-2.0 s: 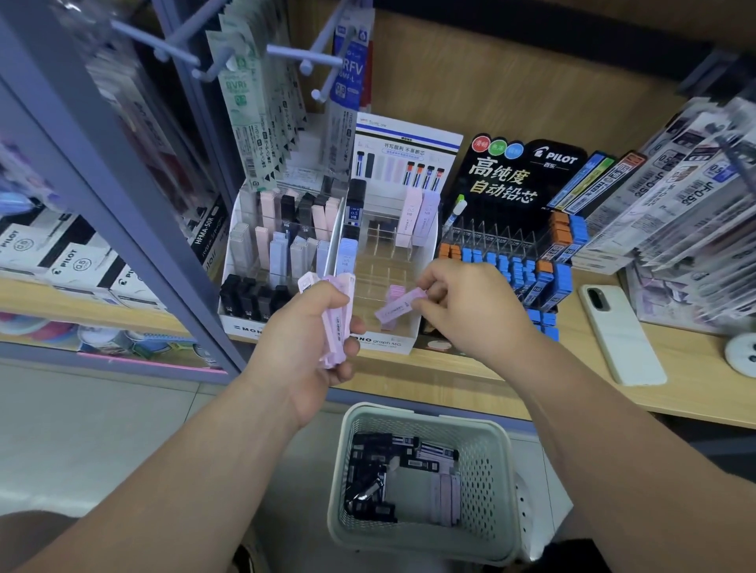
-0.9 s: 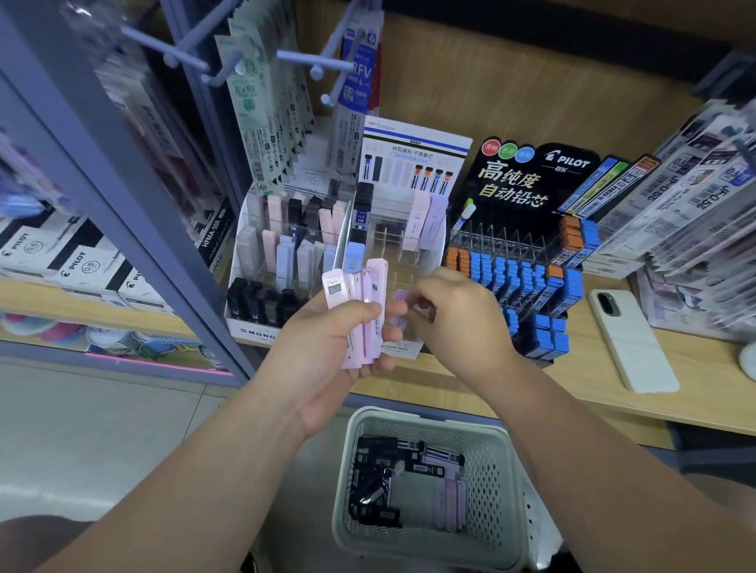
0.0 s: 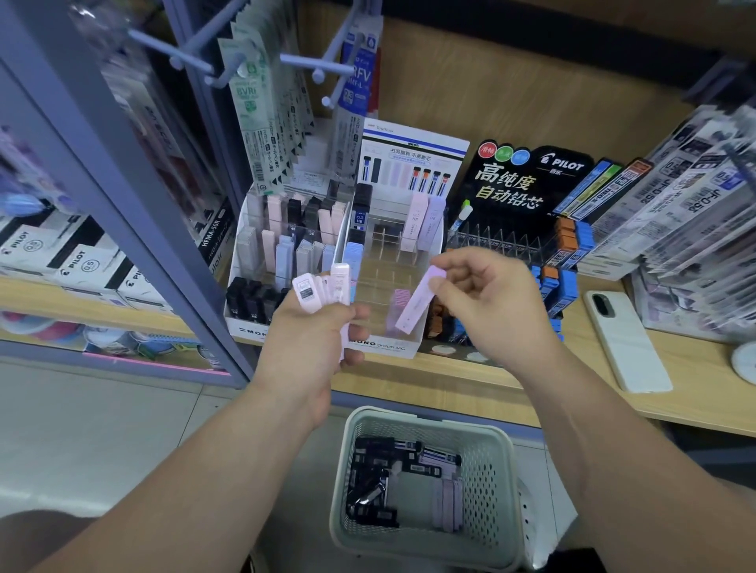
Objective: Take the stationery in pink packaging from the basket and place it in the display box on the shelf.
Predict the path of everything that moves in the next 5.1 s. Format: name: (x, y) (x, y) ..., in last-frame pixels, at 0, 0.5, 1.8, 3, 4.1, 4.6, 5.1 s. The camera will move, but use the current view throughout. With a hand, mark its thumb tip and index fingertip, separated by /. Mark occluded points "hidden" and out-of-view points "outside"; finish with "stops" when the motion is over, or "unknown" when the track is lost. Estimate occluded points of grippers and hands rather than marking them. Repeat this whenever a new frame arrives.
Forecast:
bunch of pink lead cases: (327, 295) (338, 301) (342, 282) (345, 287) (348, 284) (348, 282) (369, 299)
pink lead case: (419, 299) (399, 312) stops
pale pink lead case: hidden hidden (422, 239) (413, 224) hidden hidden hidden
pale pink lead case: hidden hidden hidden hidden (440, 201) (412, 226) hidden
left hand: (352, 308)/(350, 281) (360, 313)/(365, 286) (376, 295)/(380, 276) (375, 282)/(374, 273) (371, 281)/(375, 279) (371, 281)/(375, 278) (400, 305)/(407, 300)
right hand: (435, 283)/(431, 267) (407, 308)/(410, 303) (449, 216)/(442, 201) (430, 213)/(425, 210) (465, 184)/(460, 168) (423, 216)/(423, 205) (373, 281)/(376, 272)

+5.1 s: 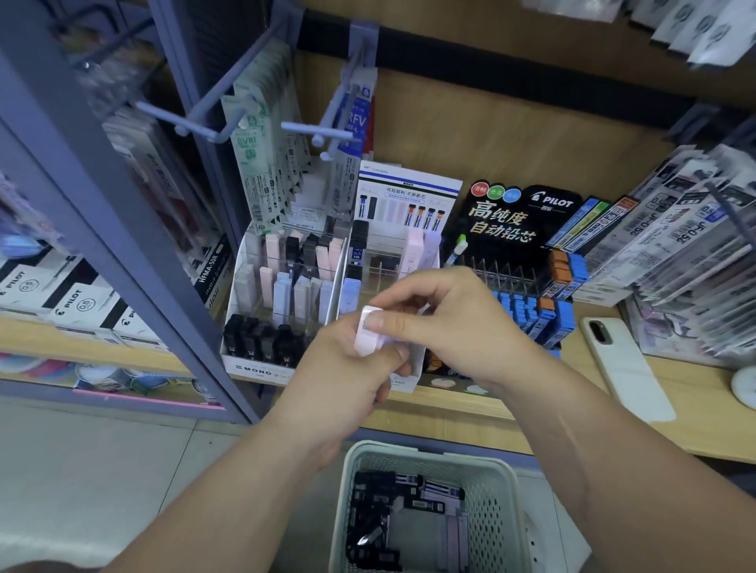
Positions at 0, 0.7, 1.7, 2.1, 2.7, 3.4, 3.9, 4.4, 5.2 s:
bunch of pink lead cases: (367, 338) (379, 335) (351, 333) (347, 335) hidden hidden hidden hidden hidden
pale pink lead case: (370, 330) (395, 346) (411, 259) (408, 266) hidden hidden hidden hidden hidden
pale pink lead case: hidden hidden hidden hidden (376, 334) (392, 330) (430, 237) (412, 266) (421, 241)
lavender lead case: hidden hidden hidden hidden (363, 308) (374, 315) (361, 329) stops
left hand: (398, 343)/(405, 339) (397, 319)/(409, 333) (355, 312)/(368, 305) (345, 323)/(363, 305) (382, 319)/(389, 297) (384, 316)/(402, 302) (359, 326)/(376, 304) (353, 325)/(366, 301) (357, 327)/(367, 301)
right hand: (371, 321)/(373, 311) (401, 296)/(409, 302) (419, 243)/(418, 229) (414, 252)/(411, 240) (388, 301)/(391, 292) (408, 292)/(408, 296) (431, 226)/(441, 210) (414, 260)/(419, 239) (436, 223)/(433, 207)

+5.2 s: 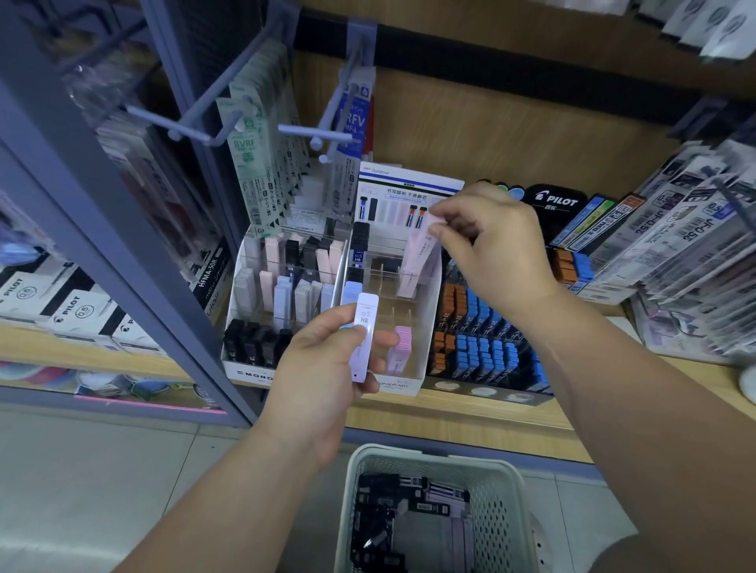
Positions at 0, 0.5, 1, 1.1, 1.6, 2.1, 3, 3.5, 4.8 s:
pale pink lead case: (423, 243) (422, 255) (409, 286) (410, 286) (426, 280) (408, 289) (405, 296) stops
lavender lead case: (363, 337) (363, 336) (355, 337) (355, 336) (358, 337) (355, 336) (357, 336) (384, 333) (433, 249)
left hand: (359, 332)/(369, 305) (358, 331)/(370, 305) (351, 332)/(366, 308) (351, 332)/(364, 306) (355, 334)/(371, 309) (351, 332)/(364, 306) (353, 334)/(367, 308) (381, 324)/(396, 314) (390, 317)/(370, 255)
right hand: (438, 224)/(435, 208) (436, 234)/(434, 221) (418, 283)/(413, 272) (421, 281)/(416, 269) (436, 267)/(434, 255) (418, 278)/(413, 268) (416, 287)/(418, 280) (412, 286)/(412, 287) (447, 235)/(445, 219)

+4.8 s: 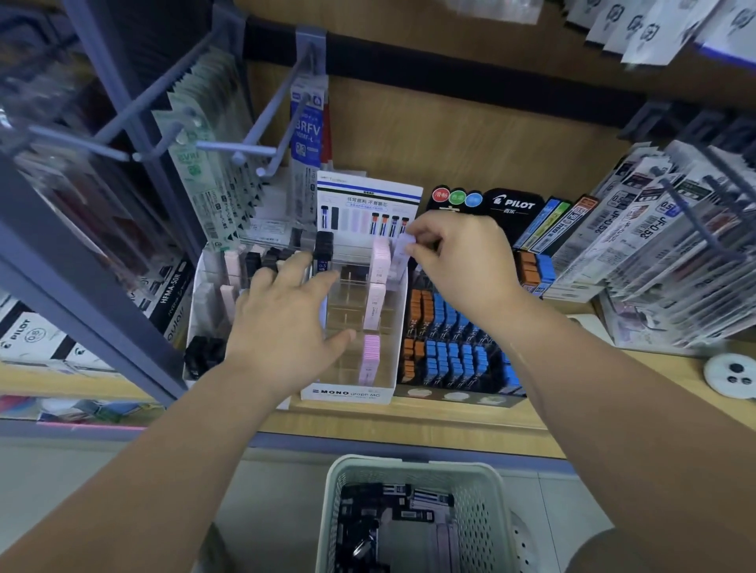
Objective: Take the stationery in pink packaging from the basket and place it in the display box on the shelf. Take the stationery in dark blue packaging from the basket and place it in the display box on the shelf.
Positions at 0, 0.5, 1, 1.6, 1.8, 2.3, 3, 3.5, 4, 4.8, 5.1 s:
left hand: (356, 327)/(335, 264) (355, 323)/(334, 261) (358, 357)/(339, 302) (334, 533)/(322, 485) (326, 529)/(329, 485) (324, 533)/(324, 490) stops
right hand: (410, 241)/(408, 226) (402, 253)/(411, 250) (439, 339)/(442, 337) (406, 547)/(409, 527) (381, 545)/(390, 534) (367, 521)/(383, 528) (351, 527)/(367, 532) (345, 526)/(362, 532) (342, 526)/(361, 530) (338, 535)/(347, 531) (330, 531)/(341, 536)

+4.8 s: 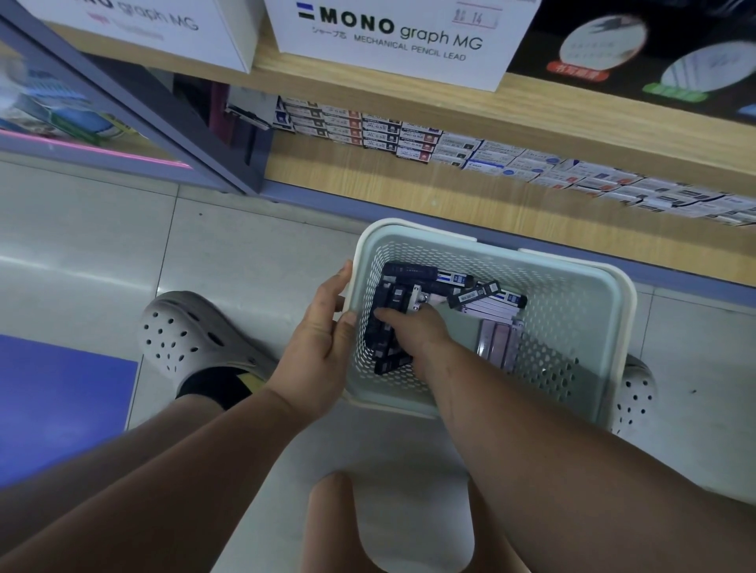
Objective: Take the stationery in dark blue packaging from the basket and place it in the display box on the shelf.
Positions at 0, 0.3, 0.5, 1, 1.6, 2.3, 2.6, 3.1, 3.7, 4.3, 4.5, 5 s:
bunch of dark blue lead cases: (393, 324) (392, 321) (392, 321) (404, 311) (457, 330) (589, 388) (732, 476) hidden hidden hidden hidden hidden
left hand: (351, 312)/(352, 265) (352, 312)/(353, 265) (352, 313)/(353, 266) (358, 313)/(360, 265) (345, 290)/(335, 267) (613, 294)/(630, 298) outside unknown
right hand: (374, 312)/(386, 310) (363, 308)/(378, 313) (360, 310)/(374, 313) (385, 302)/(401, 314) (443, 309)/(466, 296) (599, 322)/(592, 296) outside/(710, 267) unknown

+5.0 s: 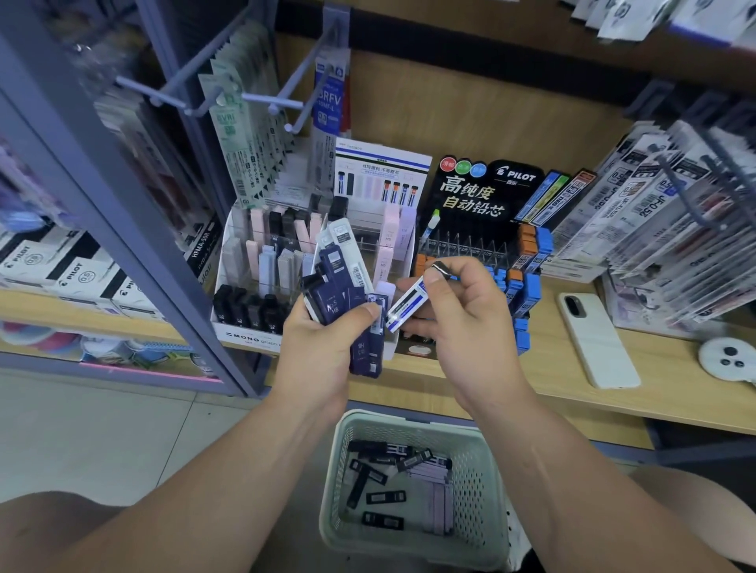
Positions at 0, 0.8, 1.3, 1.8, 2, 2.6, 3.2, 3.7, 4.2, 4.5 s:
bunch of dark blue lead cases: (350, 301) (309, 296) (289, 280) (288, 293) (288, 289) (285, 289) (285, 286) (281, 288) (310, 304) (324, 307)
blue and white striped lead case: (413, 299) (395, 279) (381, 225) (367, 208) (362, 212) (356, 217) (352, 220) (352, 220) (342, 202) (342, 202)
left hand: (376, 310)/(363, 288) (340, 307)/(322, 283) (321, 292)/(315, 266) (321, 304)/(316, 274) (315, 297)/(309, 273) (311, 296)/(305, 269) (312, 293)/(308, 266) (309, 295)/(304, 268) (342, 316)/(337, 287) (353, 320)/(351, 291)
right hand: (430, 271)/(424, 273) (412, 255)/(402, 252) (396, 213)/(403, 200) (383, 198)/(381, 188) (372, 204)/(373, 192) (364, 203)/(364, 193) (357, 210)/(356, 199) (366, 215)/(363, 204) (329, 219)/(333, 217) (340, 245)/(352, 245)

